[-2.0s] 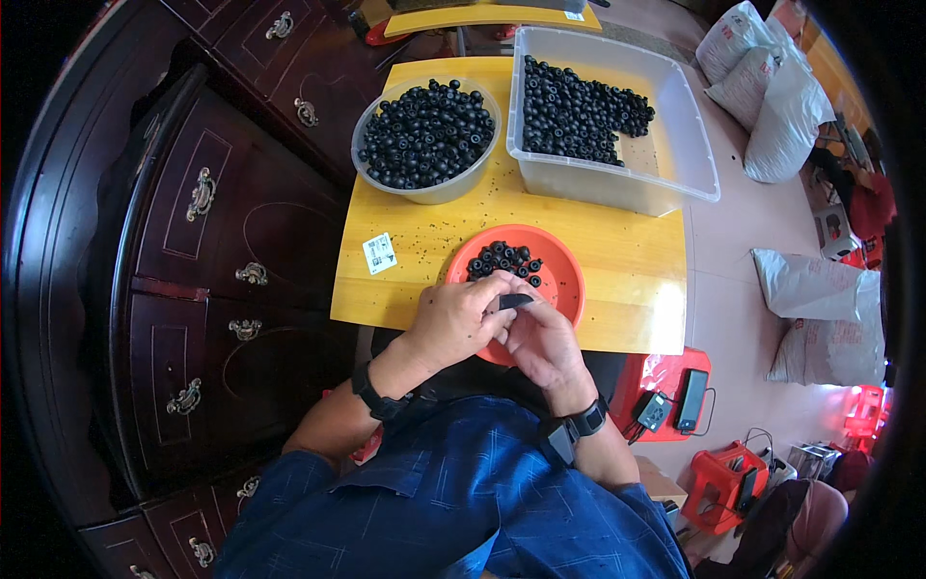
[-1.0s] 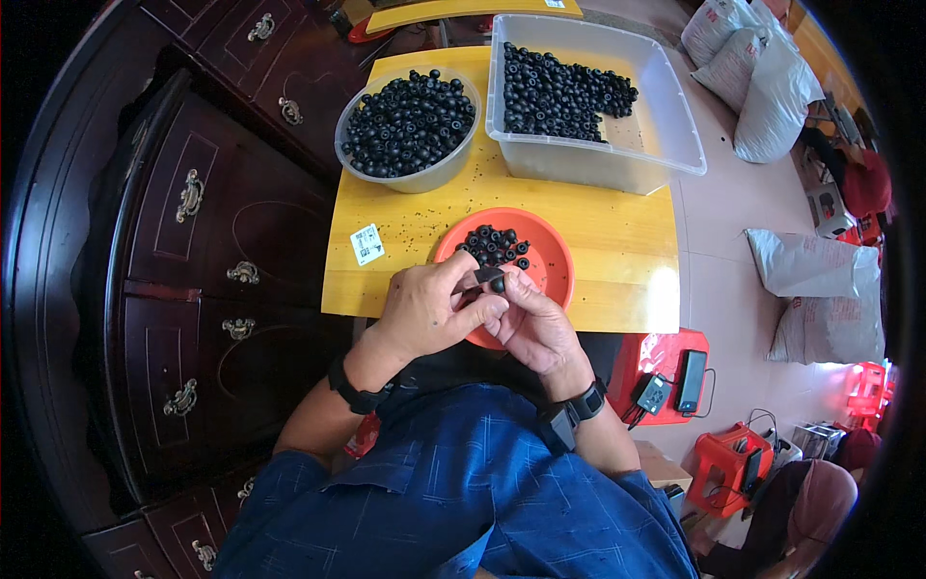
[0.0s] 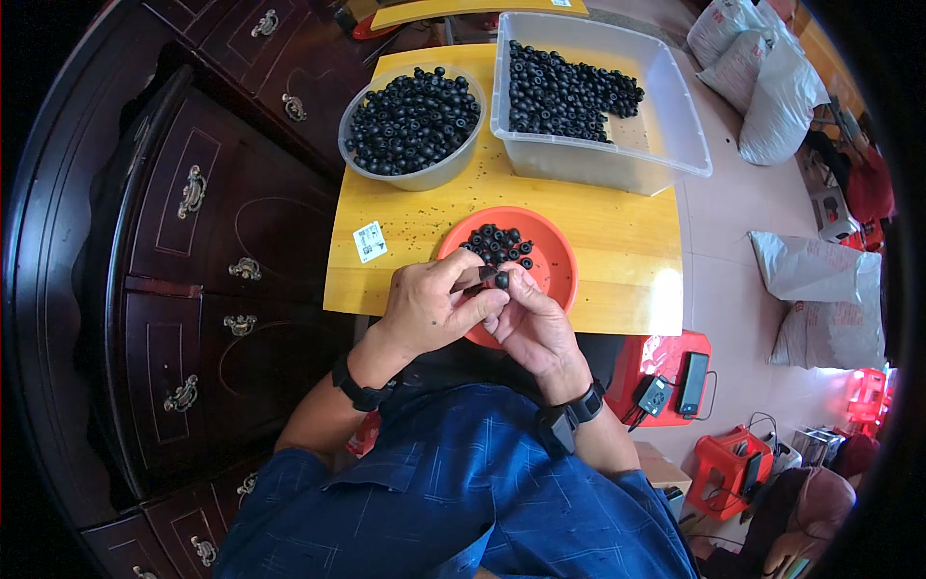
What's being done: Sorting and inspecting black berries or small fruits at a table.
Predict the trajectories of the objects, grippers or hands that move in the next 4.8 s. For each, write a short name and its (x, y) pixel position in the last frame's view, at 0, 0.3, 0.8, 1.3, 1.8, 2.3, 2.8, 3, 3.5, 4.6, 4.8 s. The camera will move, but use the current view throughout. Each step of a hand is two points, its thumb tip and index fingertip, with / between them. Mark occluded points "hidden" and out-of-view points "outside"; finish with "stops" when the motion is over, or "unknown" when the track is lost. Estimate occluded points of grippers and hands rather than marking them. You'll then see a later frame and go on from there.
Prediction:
small dark knife blade: (486, 272) (491, 280) (378, 133) (448, 270) (443, 259) (442, 257) (444, 261) (445, 261) (439, 262) (487, 281) (479, 279)
handful of black beads: hidden hidden hidden hidden hidden hidden (531, 295) (537, 282) (544, 293) (513, 309) (505, 316)
left hand: (503, 295)/(478, 283) (495, 289)/(489, 269) (400, 159)/(386, 158) (457, 285)/(438, 290) (449, 276)/(431, 283) (448, 276)/(432, 281) (451, 279)/(433, 284) (452, 279)/(435, 283) (447, 279)/(434, 272) (484, 305)/(479, 287) (478, 307)/(471, 288)
right hand: (516, 274)/(504, 268) (509, 274)/(496, 268) (522, 276)/(526, 256) (501, 273)/(501, 233) (505, 320)/(504, 293) (480, 353)/(491, 331) (501, 292)/(507, 292) (512, 271)/(515, 262) (551, 251)/(522, 260) (524, 272)/(499, 279) (508, 275)/(487, 286)

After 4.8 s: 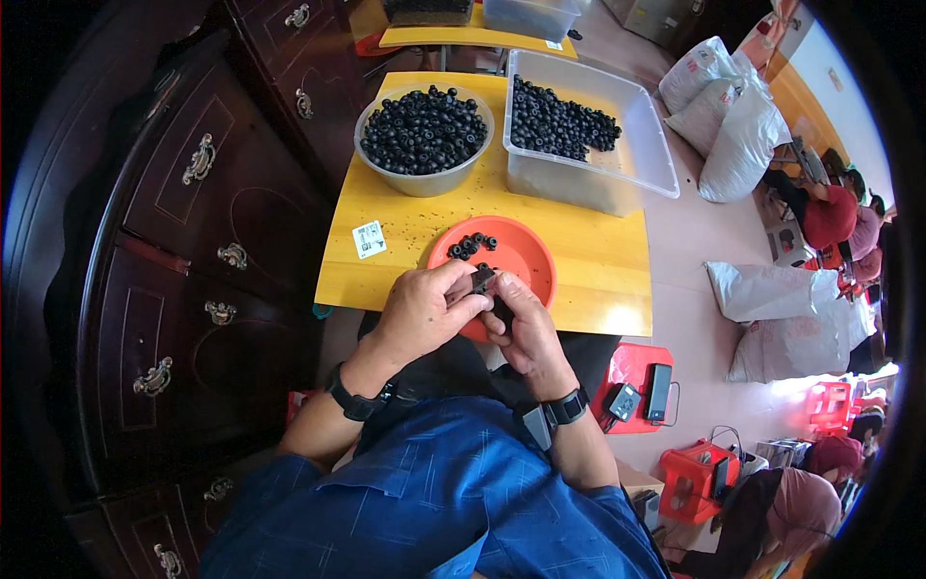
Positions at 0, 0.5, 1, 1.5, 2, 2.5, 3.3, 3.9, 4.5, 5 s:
small dark knife blade: (482, 274) (461, 266) (477, 266) (485, 275) (486, 275) (486, 283) (430, 148) (505, 300) (494, 281) (462, 260)
left hand: (480, 299)/(474, 281) (485, 293)/(498, 279) (474, 286)/(460, 279) (495, 297)/(465, 283) (495, 298)/(461, 281) (494, 300)/(460, 287) (439, 173)/(427, 153) (493, 307)/(491, 288) (484, 287)/(494, 267) (487, 281)/(499, 268)
right hand: (507, 273)/(487, 282) (507, 280)/(489, 288) (508, 271)/(490, 279) (496, 276)/(475, 278) (496, 278)/(476, 278) (499, 273)/(486, 278) (520, 266)/(490, 262) (512, 271)/(489, 262) (506, 273)/(492, 272) (508, 266)/(495, 276)

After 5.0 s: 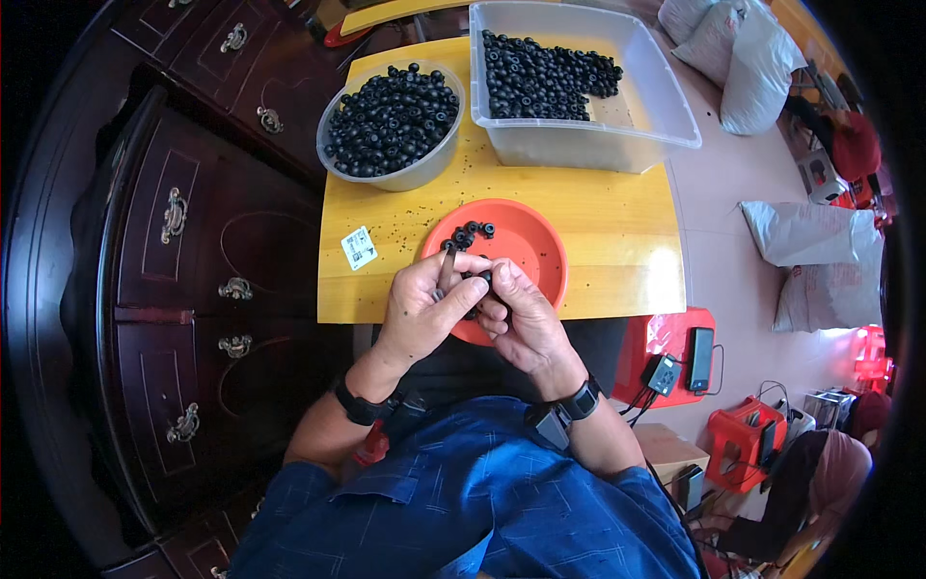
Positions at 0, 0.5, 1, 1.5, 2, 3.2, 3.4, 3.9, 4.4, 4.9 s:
small dark knife blade: (447, 266) (446, 301) (480, 274) (495, 285) (493, 287) (486, 278) (462, 234) (467, 245) (473, 256) (478, 266)
round black bead: (485, 278) (489, 283) (497, 284) (497, 295) (495, 293) (490, 281) hidden hidden hidden hidden
left hand: (479, 285)/(492, 267) (491, 294)/(494, 266) (494, 303)/(462, 288) (508, 313)/(477, 291) (507, 304)/(470, 296) (496, 294)/(483, 272) (467, 252)/(453, 235) (492, 301)/(493, 270) (495, 310)/(497, 272) (486, 287)/(475, 275)
right hand: (503, 262)/(491, 274) (508, 266)/(489, 276) (515, 270)/(498, 270) (509, 278)/(492, 277) (506, 270)/(488, 276) (507, 265)/(494, 269) (513, 260)/(492, 265) (519, 261)/(485, 259) (499, 284)/(475, 259) (509, 269)/(491, 258)

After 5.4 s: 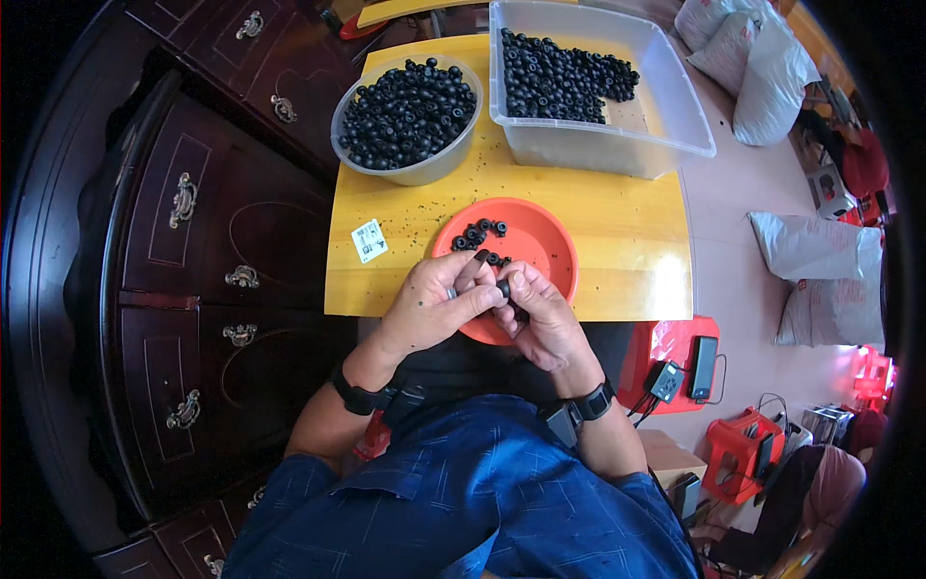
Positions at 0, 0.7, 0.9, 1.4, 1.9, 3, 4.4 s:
small dark knife blade: (475, 265) (502, 279) (501, 279) (496, 281) (416, 152) (499, 265) (496, 276)
left hand: (495, 293)/(484, 294) (515, 310)/(485, 283) (516, 306)/(483, 283) (507, 300)/(485, 290) (426, 181)/(407, 170) (501, 282)/(492, 270) (505, 305)/(484, 285)

